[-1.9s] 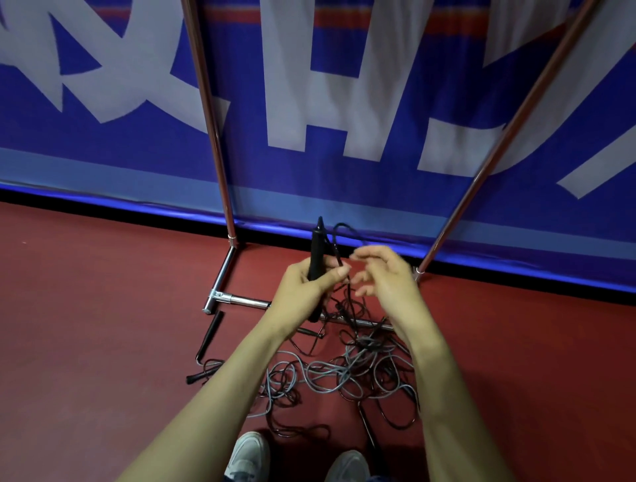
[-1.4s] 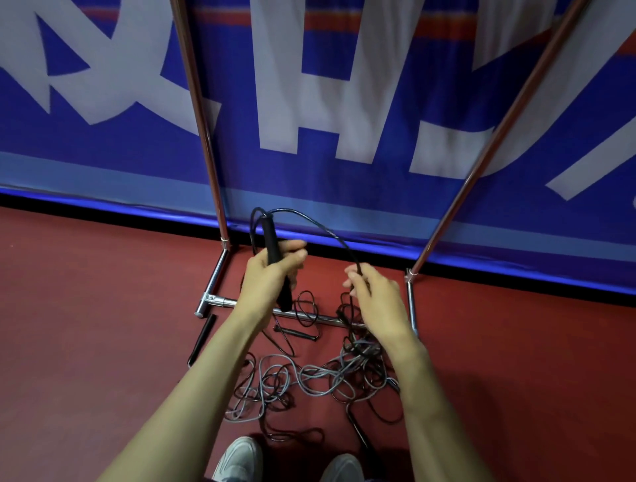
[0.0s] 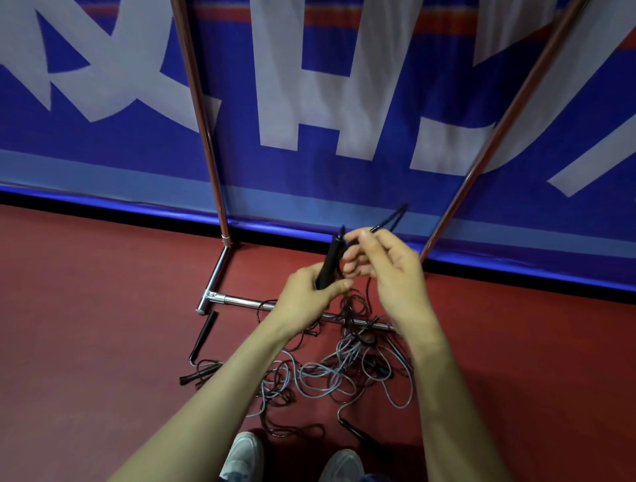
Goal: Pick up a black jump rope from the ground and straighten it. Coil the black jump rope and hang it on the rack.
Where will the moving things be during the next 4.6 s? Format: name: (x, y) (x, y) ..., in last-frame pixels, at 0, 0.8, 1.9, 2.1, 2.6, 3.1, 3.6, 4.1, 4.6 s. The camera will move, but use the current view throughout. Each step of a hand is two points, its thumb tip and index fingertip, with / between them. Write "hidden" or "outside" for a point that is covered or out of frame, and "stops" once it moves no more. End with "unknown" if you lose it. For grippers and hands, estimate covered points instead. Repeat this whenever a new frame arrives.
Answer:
black jump rope: (329, 270) (322, 289) (309, 277) (308, 265) (313, 266) hidden hidden hidden hidden
left hand: (357, 281)/(346, 285) (348, 306)/(341, 302) (337, 274)/(330, 273) (335, 253)/(331, 255) (307, 233)/(320, 245) unknown
right hand: (360, 233)/(346, 239) (345, 243)/(338, 240) (355, 272)/(346, 255) (323, 318)/(313, 300) (375, 244)/(366, 252) unknown

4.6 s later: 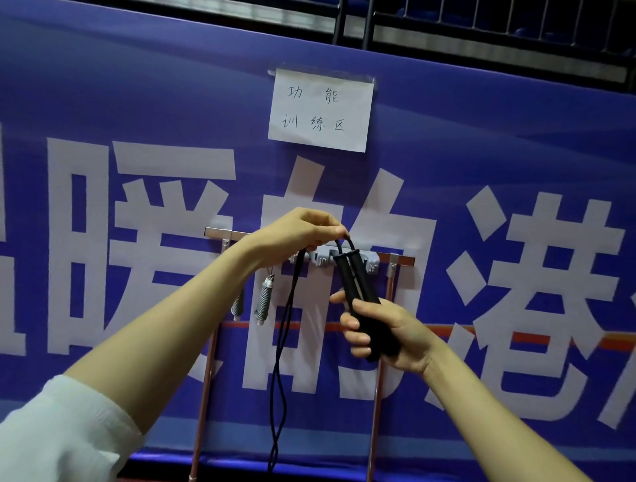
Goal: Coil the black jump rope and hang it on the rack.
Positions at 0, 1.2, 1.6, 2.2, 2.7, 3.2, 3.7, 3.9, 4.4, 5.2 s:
black jump rope: (366, 303) (378, 252) (371, 261) (363, 282) (362, 278) (354, 281) (353, 284) (353, 281) (356, 266) (377, 219)
left hand: (343, 230)/(345, 241) (369, 203)/(371, 215) (360, 210)/(363, 226) (359, 222)/(360, 235) (363, 245)/(361, 253) (347, 236)/(345, 250) (363, 265)/(362, 264) (358, 260)/(360, 261) (363, 243)/(365, 242) (343, 270)/(352, 295)
right hand: (347, 301)/(328, 303) (355, 251)/(357, 258) (346, 270)/(352, 266) (337, 283)/(340, 290) (338, 283)/(338, 283) (339, 291)/(336, 286) (328, 296)/(331, 297) (328, 294)/(330, 297) (335, 284)/(334, 295) (357, 231)/(356, 248)

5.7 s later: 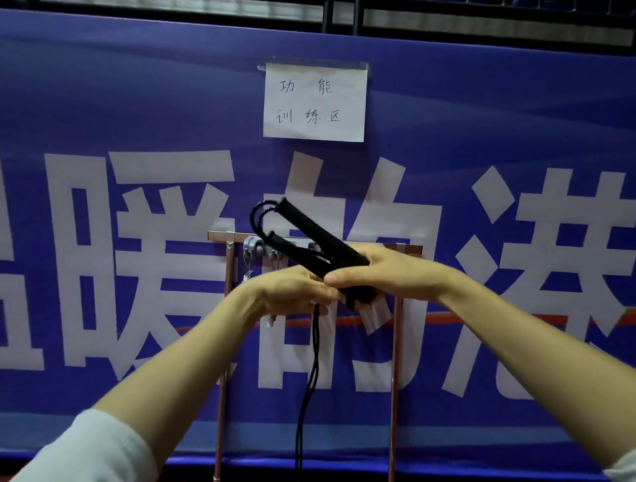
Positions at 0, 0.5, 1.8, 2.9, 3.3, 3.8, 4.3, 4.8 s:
black jump rope: (322, 252) (311, 327) (357, 282) (336, 247) (341, 244) (351, 245) (357, 240) (333, 248)
left hand: (340, 302)/(342, 292) (331, 302)/(326, 311) (345, 275)/(347, 270) (353, 269)/(354, 269) (355, 261)/(353, 263) (353, 270)/(365, 251) (357, 267)/(347, 269) (337, 292)/(326, 298)
right hand: (323, 279)/(323, 275) (322, 351)/(325, 328) (355, 287)/(366, 266) (339, 287)/(338, 275) (343, 235)/(330, 267) (354, 246)/(334, 260) (353, 244)/(342, 256) (338, 250)/(320, 266)

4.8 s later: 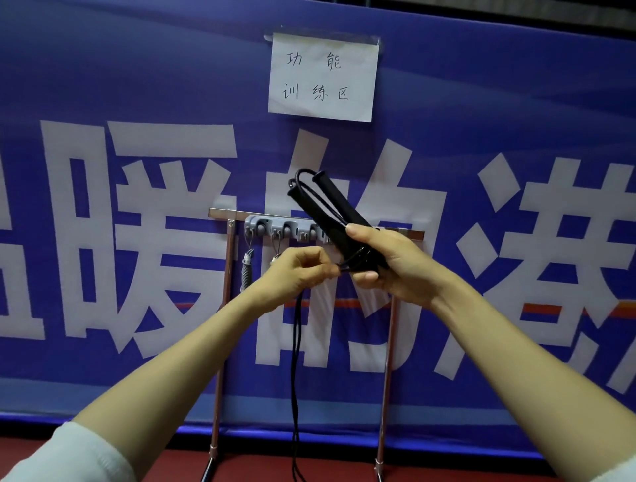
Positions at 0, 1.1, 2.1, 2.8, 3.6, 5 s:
black jump rope: (340, 226) (319, 315) (343, 226) (338, 221) (335, 254) (361, 216)
left hand: (341, 271)/(330, 277) (331, 290)/(318, 304) (343, 235)/(363, 264) (350, 239)/(353, 234) (336, 274)/(340, 270) (361, 238)/(360, 246)
right hand: (346, 228)/(326, 244) (330, 324)/(339, 315) (354, 244)/(360, 226) (335, 226)/(334, 244) (345, 236)/(328, 273) (360, 233)/(385, 212)

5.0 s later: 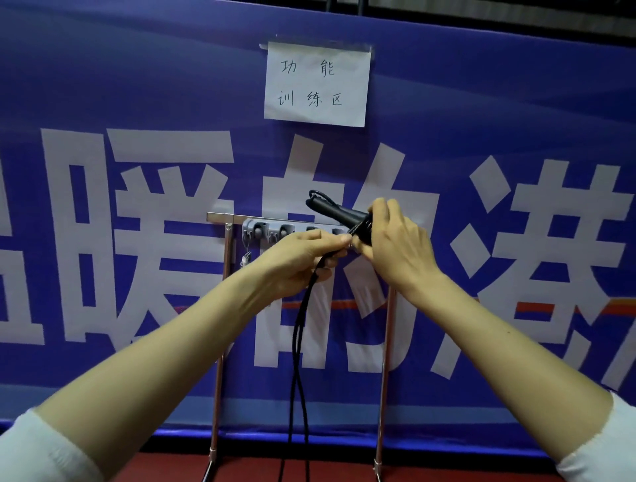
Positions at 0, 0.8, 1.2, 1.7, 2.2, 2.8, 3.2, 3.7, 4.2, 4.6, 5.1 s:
black jump rope: (352, 219) (349, 221) (343, 207) (340, 211) (364, 215) (339, 253) (319, 293) (337, 228) (343, 238) (333, 235) (357, 231)
left hand: (352, 239)/(351, 247) (348, 236)/(354, 226) (354, 242)/(355, 262) (350, 233)/(356, 233) (343, 244)/(348, 253) (326, 258)/(327, 252) (326, 271)/(336, 262) (334, 227)/(341, 249) (343, 255)/(340, 266) (340, 245)/(342, 253) (335, 251)/(347, 239)
right hand: (351, 234)/(375, 215) (354, 247)/(367, 214) (350, 235)/(357, 205) (343, 212)/(340, 228) (377, 201)/(350, 232) (349, 238)/(320, 280) (318, 290)/(329, 308) (335, 248)/(358, 230) (338, 253)/(350, 224) (337, 236)/(345, 245) (368, 216)/(344, 245)

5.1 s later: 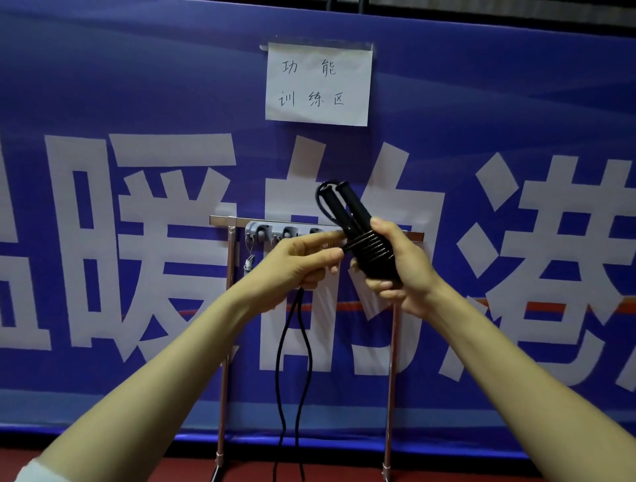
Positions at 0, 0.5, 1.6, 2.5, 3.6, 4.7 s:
black jump rope: (362, 234) (348, 256) (342, 251) (366, 247) (355, 284) (356, 229)
left hand: (339, 254)/(352, 242) (334, 266)/(340, 260) (325, 252)/(331, 247) (349, 238)/(350, 251) (342, 280)/(346, 276) (346, 245)/(351, 257)
right hand: (373, 218)/(348, 248) (355, 242)/(327, 292) (351, 231)/(327, 282) (363, 228)/(350, 271) (351, 266)/(336, 315) (350, 240)/(365, 217)

